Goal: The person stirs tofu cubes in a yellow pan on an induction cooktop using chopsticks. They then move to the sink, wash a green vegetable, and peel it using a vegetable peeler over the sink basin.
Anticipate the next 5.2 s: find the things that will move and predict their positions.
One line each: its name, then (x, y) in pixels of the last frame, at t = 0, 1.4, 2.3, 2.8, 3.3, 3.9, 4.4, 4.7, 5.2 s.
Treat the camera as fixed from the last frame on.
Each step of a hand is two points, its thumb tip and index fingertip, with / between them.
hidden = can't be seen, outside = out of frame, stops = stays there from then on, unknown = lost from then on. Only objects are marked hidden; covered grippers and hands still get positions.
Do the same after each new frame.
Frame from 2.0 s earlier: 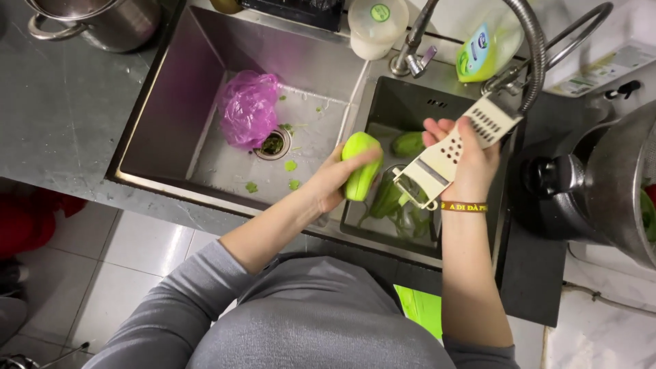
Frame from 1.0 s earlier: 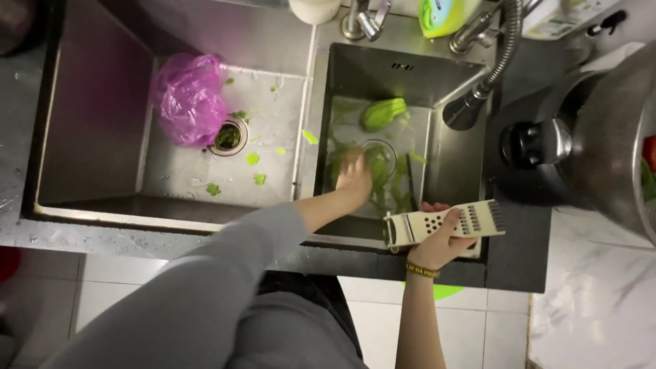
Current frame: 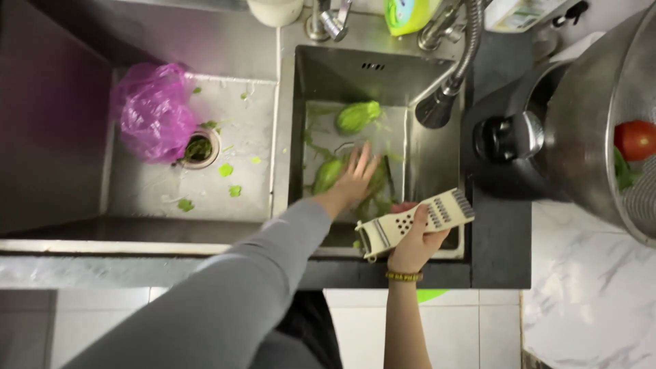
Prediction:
cream grater-peeler: (416, 223) (418, 224) (340, 121) (389, 71) (319, 126) (307, 117) (391, 42) (325, 97) (381, 46)
green chayote: (373, 178) (367, 163) (287, 172) (273, 200) (254, 188) (269, 185) (258, 204) (268, 202) (252, 204)
left hand: (372, 187)/(379, 167) (382, 150)/(364, 132) (278, 117)/(325, 151) (267, 143)/(323, 179) (237, 131)/(296, 148) (254, 137)/(307, 160) (242, 156)/(300, 196) (262, 145)/(312, 174) (229, 164)/(287, 182)
right hand: (426, 206)/(446, 202) (427, 209)/(445, 200) (341, 75)/(346, 85) (382, 30)/(406, 23) (283, 148)/(306, 100) (302, 74)/(318, 78) (373, 27)/outside (319, 49)/(328, 55) (364, 8)/outside

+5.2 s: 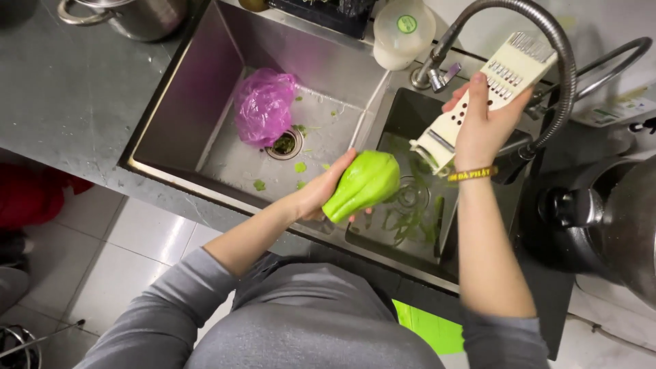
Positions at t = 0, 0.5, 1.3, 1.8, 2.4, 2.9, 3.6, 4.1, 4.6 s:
cream grater-peeler: (484, 103) (447, 149) (448, 130) (443, 148) (436, 153) (502, 136) (450, 137) (487, 130) (431, 139)
left hand: (349, 153)/(375, 182) (369, 219)/(377, 168) (362, 198)/(351, 160) (365, 197)/(359, 157) (361, 217)/(357, 163) (374, 178)/(378, 165) (361, 216)/(357, 166) (371, 216)/(368, 173) (354, 148)/(378, 185)
right hand: (480, 73)/(510, 67) (464, 129)/(457, 133) (464, 96)/(475, 102) (461, 120)/(468, 129) (443, 126)/(468, 131) (535, 112)/(531, 114) (451, 113)/(478, 115) (506, 105)/(526, 106) (452, 108)/(447, 112)

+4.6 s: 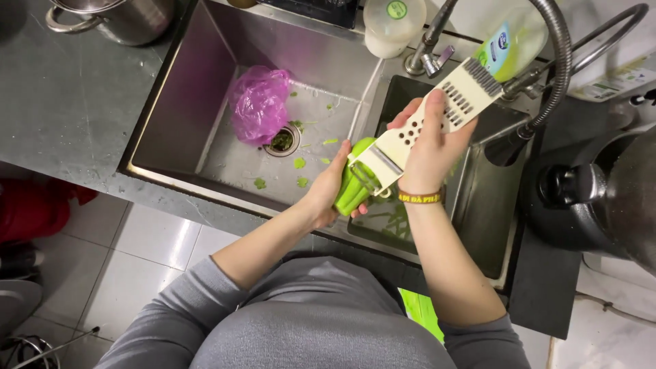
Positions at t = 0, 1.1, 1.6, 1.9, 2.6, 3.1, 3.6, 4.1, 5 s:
cream grater-peeler: (425, 125) (504, 99) (509, 112) (451, 129) (437, 115) (456, 104) (479, 112) (404, 137) (433, 127)
green chayote: (358, 177) (361, 176) (358, 198) (372, 193) (352, 181) (357, 181) (359, 184) (346, 164) (387, 198)
left hand: (349, 140)/(376, 176) (353, 144)/(387, 172) (358, 154)/(379, 208) (370, 149)/(388, 203) (352, 142)/(380, 194) (354, 146)/(373, 194) (352, 142)/(372, 198) (321, 138)/(361, 166) (392, 224)/(413, 162)
right hand: (444, 92)/(440, 97) (524, 69)/(557, 53) (528, 78)/(552, 75) (481, 87)/(477, 91) (465, 75)/(455, 79) (473, 75)/(482, 73) (494, 82)/(512, 83) (416, 140)/(417, 136) (420, 134)/(430, 130)

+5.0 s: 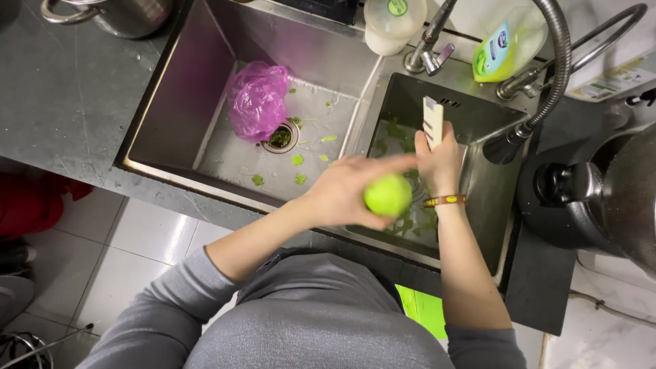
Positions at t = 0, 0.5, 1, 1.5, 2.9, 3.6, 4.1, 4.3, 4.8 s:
cream grater-peeler: (433, 125) (489, 127) (466, 129) (502, 124) (539, 105) (489, 96) (543, 111) (476, 109) (535, 110)
green chayote: (387, 195) (395, 179) (374, 168) (347, 139) (346, 140) (355, 137) (345, 144) (357, 153) (347, 137)
left hand: (392, 221)/(414, 159) (400, 207)/(402, 158) (395, 194)/(377, 150) (360, 163)/(338, 117) (350, 161)/(332, 126) (357, 166)/(347, 120) (348, 156)/(331, 128) (354, 152)/(354, 138) (333, 138)/(337, 121)
right hand: (419, 132)/(429, 128) (477, 119)/(487, 111) (482, 93)/(477, 95) (518, 90)/(503, 95) (541, 72)/(546, 67) (504, 56)/(499, 61) (546, 79)/(552, 68) (489, 72)/(481, 76) (541, 77)/(536, 72)

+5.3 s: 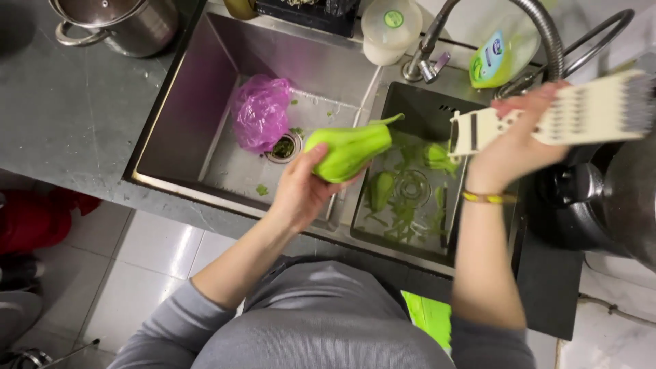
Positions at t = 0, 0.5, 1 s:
cream grater-peeler: (548, 119) (454, 120) (565, 115)
left hand: (328, 147)/(342, 140) (354, 147)/(364, 135) (344, 151)/(342, 143)
right hand: (540, 89)/(547, 83) (467, 82)/(462, 93) (566, 88)/(572, 84)

